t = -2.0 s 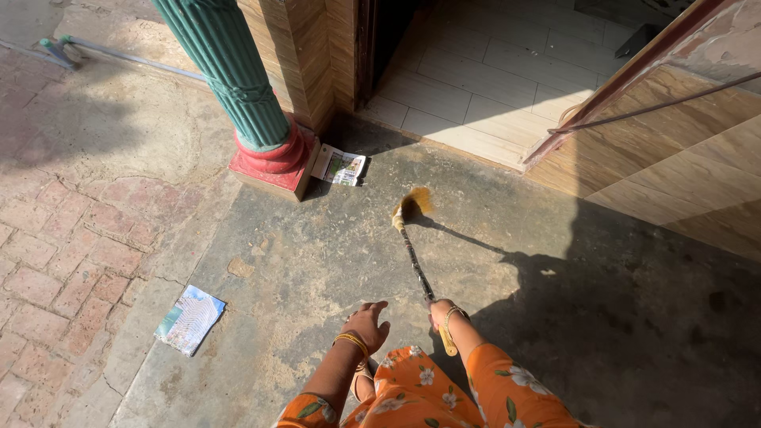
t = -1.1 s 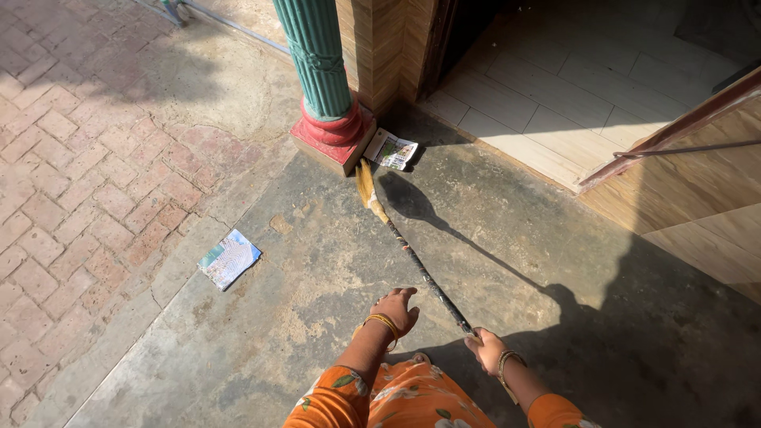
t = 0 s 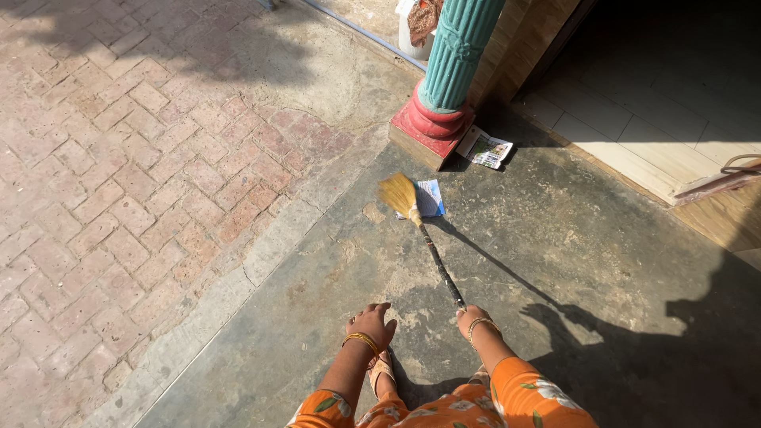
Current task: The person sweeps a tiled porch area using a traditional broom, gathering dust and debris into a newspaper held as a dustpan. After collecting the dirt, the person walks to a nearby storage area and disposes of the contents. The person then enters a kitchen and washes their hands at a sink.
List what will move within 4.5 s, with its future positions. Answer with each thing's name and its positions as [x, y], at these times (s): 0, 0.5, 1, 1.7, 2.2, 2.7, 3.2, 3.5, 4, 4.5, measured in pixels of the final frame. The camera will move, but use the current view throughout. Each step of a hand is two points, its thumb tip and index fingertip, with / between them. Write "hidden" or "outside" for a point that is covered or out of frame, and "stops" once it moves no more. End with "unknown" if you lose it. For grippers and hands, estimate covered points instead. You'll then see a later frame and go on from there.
grass broom with black handle: [436, 258] [377, 240] [384, 201] [461, 256] [467, 266] [561, 215] [496, 266] [515, 235] [543, 260] [576, 266]
blue and teal patterned paper: [426, 199] [563, 177] stops
left hand: [394, 323]/[388, 305] [410, 288]/[403, 276] [390, 271]/[379, 258] [448, 289]/[443, 271] [470, 316]/[460, 297] [528, 290]/[513, 275] [547, 282]/[532, 269] [522, 289]/[505, 275] [531, 293]/[516, 280] [507, 315]/[494, 300]
right hand: [460, 311]/[465, 317] [426, 299]/[430, 298] [410, 227]/[416, 232] [480, 322]/[481, 330] [526, 330]/[523, 318] [605, 274]/[607, 277] [569, 305]/[568, 303] [554, 277]/[553, 280] [616, 330]/[616, 332] [637, 305]/[637, 305]

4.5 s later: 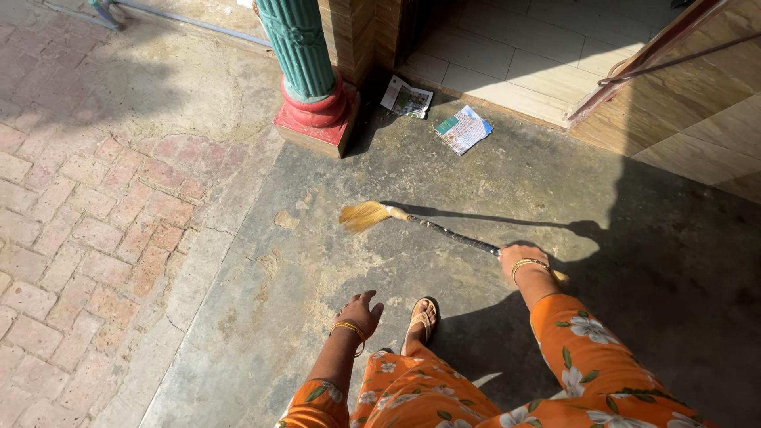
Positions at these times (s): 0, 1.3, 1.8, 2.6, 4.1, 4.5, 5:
grass broom with black handle: [447, 233] [519, 169] [581, 160] [531, 185] [540, 120] [521, 75] [466, 94]
left hand: [381, 306]/[372, 291] [474, 245]/[460, 235] [494, 220]/[478, 212] [472, 201]/[459, 198] [468, 142]/[459, 141] [459, 133]/[452, 130] [419, 129]/[413, 127]
right hand: [503, 257]/[507, 255] [595, 203]/[594, 200] [647, 159]/[642, 159] [571, 211]/[565, 195] [585, 184]/[589, 183] [539, 135]/[546, 136] [465, 148]/[472, 140]

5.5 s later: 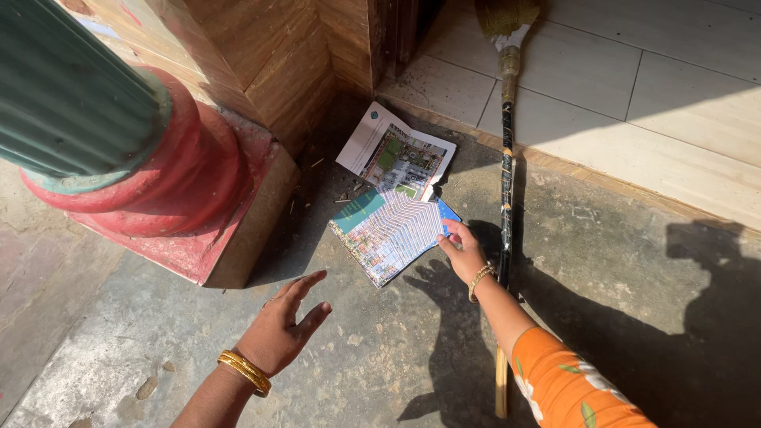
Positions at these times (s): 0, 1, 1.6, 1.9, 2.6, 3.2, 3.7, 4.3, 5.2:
blue and teal patterned paper: [392, 233] [392, 233] [392, 233] [392, 233] [402, 217] [412, 203] [410, 227] [330, 270] [258, 308]
white leaflet with site plan picture: [396, 152] [393, 174] [428, 201] [377, 276] [308, 275] [293, 274] [296, 272] [341, 285] [326, 180]
left hand: [330, 308]/[326, 271] [336, 299]/[331, 268] [329, 303]/[321, 270] [331, 296]/[311, 242] [283, 303]/[278, 311] [274, 305]/[274, 309] [281, 300]/[278, 302] [287, 319]/[291, 296] [243, 310]/[237, 338]
right hand: [437, 239]/[443, 223] [454, 208]/[458, 205] [458, 239]/[464, 229] [415, 274]/[419, 273] [416, 250]/[431, 252] [436, 203]/[431, 192] [429, 222]/[422, 210] [371, 249]/[357, 245] [386, 180]/[383, 165]

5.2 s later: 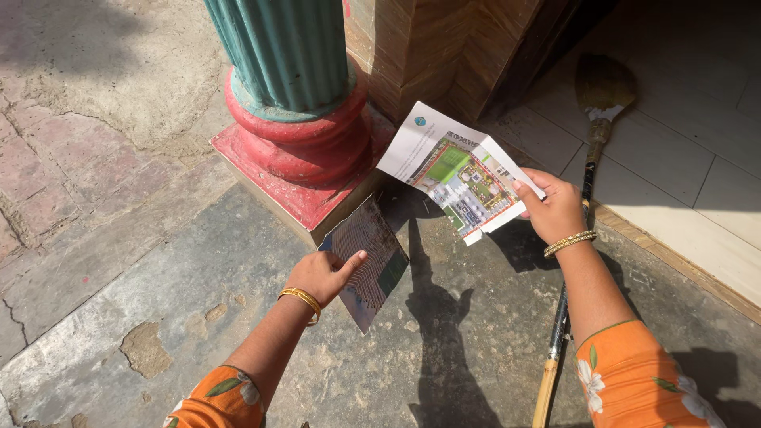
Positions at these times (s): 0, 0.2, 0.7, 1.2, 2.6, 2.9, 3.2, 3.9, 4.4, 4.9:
grass broom with black handle: [585, 212] [585, 212] [585, 212] [583, 222] [690, 216] [690, 266] [689, 285] [682, 300] outside [718, 333]
blue and teal patterned paper: [366, 262] [356, 253] [329, 244] [399, 244] [456, 267] [468, 266] [487, 279] [524, 279] [536, 292] [479, 311]
white leaflet with site plan picture: [458, 172] [436, 123] [377, 90] hidden hidden hidden hidden hidden hidden hidden
left hand: [365, 255]/[339, 283] [359, 263]/[348, 272] [344, 265]/[340, 268] [358, 263]/[353, 256] [378, 273]/[374, 251] [383, 276]/[377, 251] [393, 288]/[387, 263] [425, 271]/[425, 242] [432, 278]/[433, 253] [396, 289]/[394, 263]
right hand: [517, 183]/[514, 171] [482, 139]/[480, 128] [389, 106]/[397, 64] [552, 275]/[590, 267] [682, 231]/[695, 234] [697, 278]/[708, 287] [687, 298]/[693, 294] [675, 304]/[674, 306] outside [679, 311]/[679, 308]

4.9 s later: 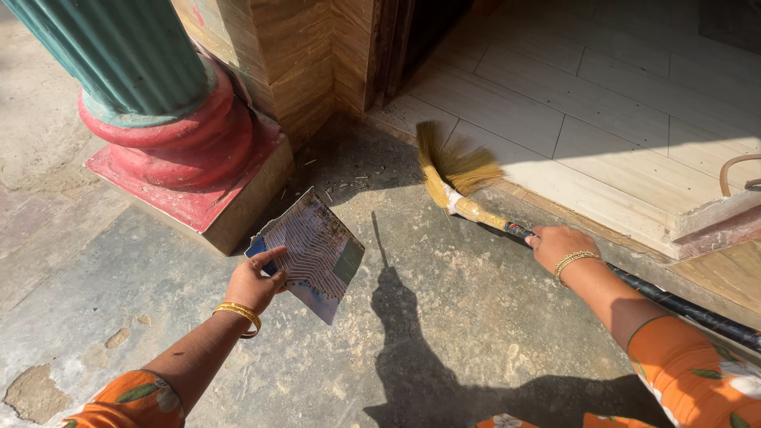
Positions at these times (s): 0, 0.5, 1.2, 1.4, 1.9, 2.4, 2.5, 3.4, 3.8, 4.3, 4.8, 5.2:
grass broom with black handle: [559, 250] [573, 221] [577, 226] [553, 223] [483, 174] [515, 158] [497, 161] [472, 171] [480, 172] [502, 194] [484, 190] [540, 182]
blue and teal patterned paper: [309, 253] [299, 249] [296, 245] [300, 242] [285, 249] [275, 253] [279, 256] [266, 263] [261, 268] [249, 289] [248, 294] [278, 268]
left hand: [287, 271]/[285, 248] [279, 268]/[275, 246] [279, 264]/[275, 242] [277, 264]/[274, 241] [262, 268]/[264, 244] [245, 278]/[248, 256] [247, 278]/[250, 258] [238, 282]/[243, 260] [233, 286]/[238, 265] [206, 296]/[218, 282] [203, 298]/[215, 286] [239, 276]/[249, 262]
right hand: [529, 239]/[533, 238] [549, 214]/[554, 205] [550, 221]/[553, 209] [527, 221]/[527, 208] [453, 167]/[455, 158] [493, 159]/[494, 142] [467, 159]/[469, 143] [444, 166]/[446, 153] [468, 175]/[440, 163] [490, 205]/[467, 189] [465, 193]/[451, 180] [525, 186]/[519, 171]

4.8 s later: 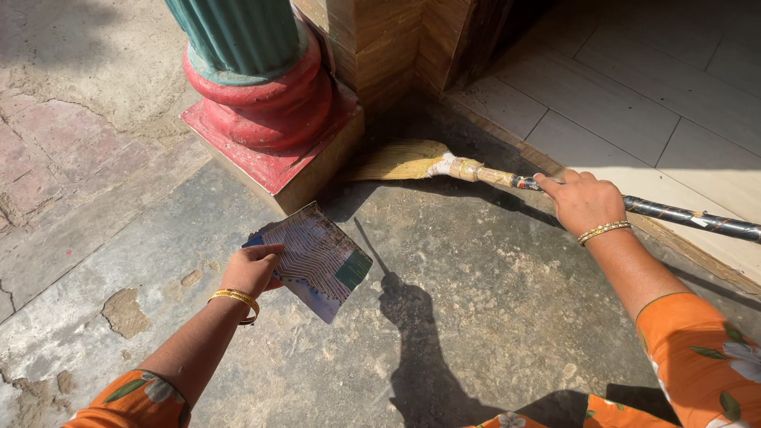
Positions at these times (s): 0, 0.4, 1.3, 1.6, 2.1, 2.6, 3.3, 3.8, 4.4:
grass broom with black handle: [577, 193] [651, 193] [650, 191] [587, 175] [568, 152] [641, 184] [646, 229] [646, 256] [669, 237]
blue and teal patterned paper: [312, 259] [342, 240] [309, 245] [304, 257] [316, 251] [329, 250] [307, 249] [318, 245] [325, 235]
left hand: [272, 256]/[283, 246] [306, 240]/[316, 229] [272, 241]/[282, 231] [266, 242]/[272, 241] [279, 248]/[287, 239] [299, 250]/[305, 228] [283, 269]/[283, 236] [299, 267]/[290, 236] [309, 259]/[303, 232]
right hand: [553, 193]/[538, 176] [631, 195]/[626, 176] [644, 205]/[623, 184] [571, 187]/[547, 164] [544, 154]/[522, 146] [613, 182]/[611, 163] [620, 233]/[610, 211] [620, 248]/[618, 234] [644, 235]/[646, 218]

